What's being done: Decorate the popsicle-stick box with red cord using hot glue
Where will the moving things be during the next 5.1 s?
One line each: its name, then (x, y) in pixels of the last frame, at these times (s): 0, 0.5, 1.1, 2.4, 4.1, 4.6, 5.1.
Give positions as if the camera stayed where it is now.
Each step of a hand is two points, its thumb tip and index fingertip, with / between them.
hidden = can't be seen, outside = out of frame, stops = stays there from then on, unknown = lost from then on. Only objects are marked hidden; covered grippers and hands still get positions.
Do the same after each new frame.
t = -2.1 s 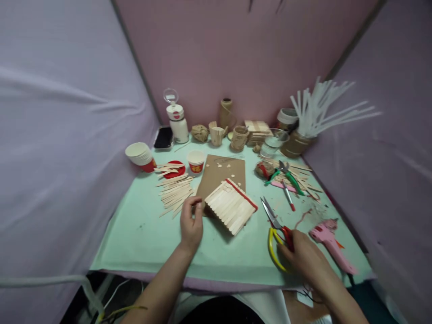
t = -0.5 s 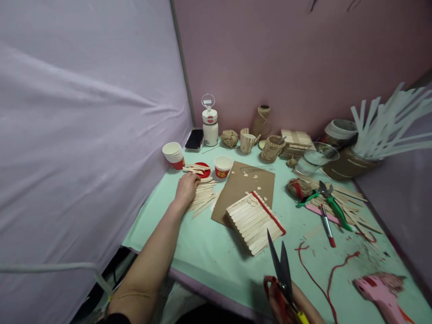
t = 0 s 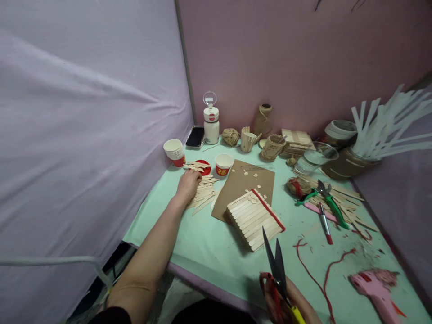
scissors with yellow and red handles: hidden (277, 292) (276, 284) (309, 294) (306, 305) (309, 306) (315, 320)
wooden popsicle stick: hidden (198, 172) (246, 258) (281, 263) (283, 280) (279, 279) (277, 279)
left hand: (199, 178)/(201, 180) (200, 175)/(202, 177) (262, 245)/(254, 239) (304, 254)/(294, 251) (306, 270)/(292, 264) (303, 275)/(292, 269) (305, 281)/(294, 276)

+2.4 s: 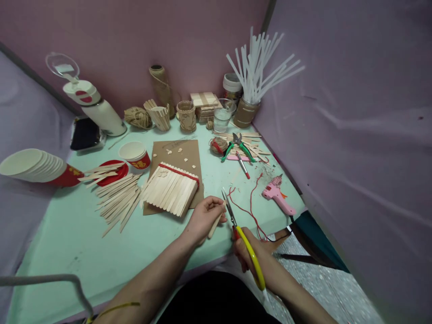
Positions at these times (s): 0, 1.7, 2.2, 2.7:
scissors with yellow and red handles: (238, 231) (238, 240) (240, 240) (244, 247)
wooden popsicle stick: (216, 222) (218, 236) (215, 238) (213, 240)
left hand: (229, 204)/(224, 205) (230, 217)/(223, 218) (229, 222)/(223, 223) (231, 226)/(226, 226)
right hand: (233, 238)/(236, 247) (232, 245)/(238, 254) (236, 246)/(240, 257) (242, 254)/(250, 264)

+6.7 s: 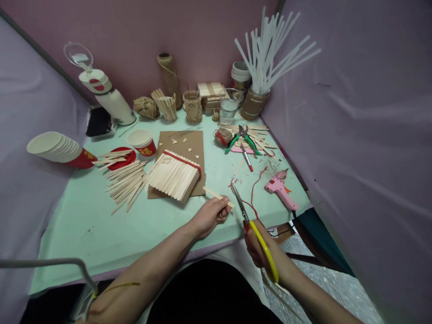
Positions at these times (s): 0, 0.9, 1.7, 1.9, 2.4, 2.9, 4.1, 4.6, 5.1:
scissors with yellow and red handles: (250, 225) (252, 186) (257, 191) (244, 211) (236, 220) (234, 221) (236, 225) stops
wooden popsicle stick: (218, 196) (234, 198) (218, 187) (210, 187) (211, 197) (210, 200) (211, 208) stops
left hand: (231, 195)/(228, 212) (237, 199)/(234, 222) (230, 192)/(222, 192) (222, 183)/(215, 187) (223, 192)/(218, 195) (221, 195)/(217, 198) (222, 201)/(217, 206) (222, 205)/(216, 210) (219, 206)/(216, 209)
right hand: (246, 225)/(249, 236) (232, 191)/(242, 193) (245, 195)/(249, 198) (237, 220)/(241, 220) (229, 229)/(233, 230) (227, 228)/(233, 232) (226, 229)/(238, 237) unknown

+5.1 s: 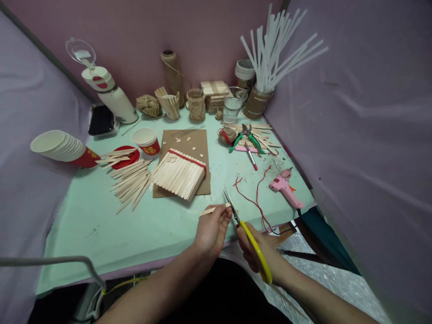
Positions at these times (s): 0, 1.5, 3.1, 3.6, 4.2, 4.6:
scissors with yellow and red handles: (241, 225) (270, 191) (252, 155) (252, 155) (263, 182) (257, 187)
wooden popsicle stick: (214, 209) (230, 168) (229, 173) stops
small cut piece of popsicle stick: hidden hidden hidden (218, 112) (237, 193) (229, 199)
left hand: (225, 205)/(223, 207) (229, 179)/(231, 178) unknown
right hand: (233, 226)/(241, 238) (269, 190)/(262, 203) (250, 150)/(241, 165) (247, 150)/(243, 165) (242, 188)/(251, 189) (234, 193)/(247, 191)

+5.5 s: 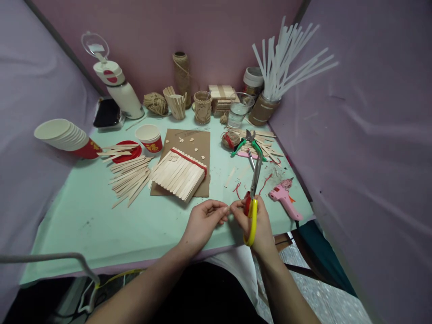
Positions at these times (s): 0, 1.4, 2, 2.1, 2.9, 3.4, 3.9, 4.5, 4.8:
scissors with yellow and red handles: (252, 198) (237, 228) (240, 229) (242, 228) (245, 234) (246, 239) (259, 222) (253, 211) (255, 210)
small cut piece of popsicle stick: (229, 209) (223, 205) (227, 206) (230, 207) (226, 212) (227, 216) (234, 217) stops
left hand: (231, 207)/(229, 209) (229, 202)/(226, 205) (231, 204)/(229, 208) (231, 204)/(228, 208) (234, 209)/(231, 212) (236, 214)/(231, 215) (238, 215)/(232, 216) (237, 221)/(234, 220) (234, 217)/(237, 218)
right hand: (232, 205)/(245, 204) (227, 243)/(237, 227) (234, 241)/(242, 238) (236, 239)/(245, 237) (239, 250)/(246, 232) (243, 248)/(247, 242) (246, 227)/(256, 229) (235, 217)/(249, 214) (236, 216)/(251, 213)

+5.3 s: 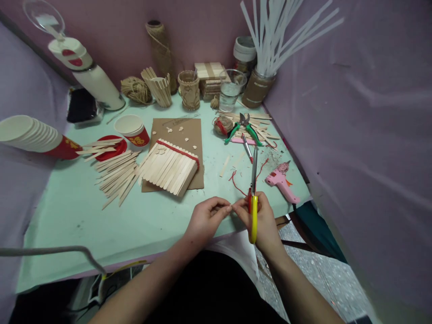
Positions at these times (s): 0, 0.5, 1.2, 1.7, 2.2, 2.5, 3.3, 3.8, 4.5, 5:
scissors with yellow and red handles: (253, 195) (245, 217) (243, 222) (245, 226) (249, 223) (248, 223) (247, 227) (247, 227) (266, 208) (263, 208)
small cut piece of popsicle stick: (232, 207) (224, 198) (224, 206) (227, 205) (225, 208) (224, 209) (224, 211) (224, 211) (234, 215) (236, 214)
left hand: (231, 207)/(231, 208) (229, 197)/(224, 200) (231, 201)/(227, 203) (234, 203)/(228, 206) (230, 205)/(227, 204) (224, 209)/(226, 207) (223, 213)/(228, 211) (225, 212)/(228, 211) (238, 214)/(234, 219) (241, 212)/(239, 217)
right hand: (231, 203)/(247, 200) (240, 233)/(243, 212) (237, 238)/(242, 217) (241, 235)/(247, 229) (245, 237)/(249, 221) (245, 238)/(249, 223) (242, 243)/(248, 225) (244, 242)/(247, 226) (241, 216)/(249, 209) (237, 212)/(251, 205)

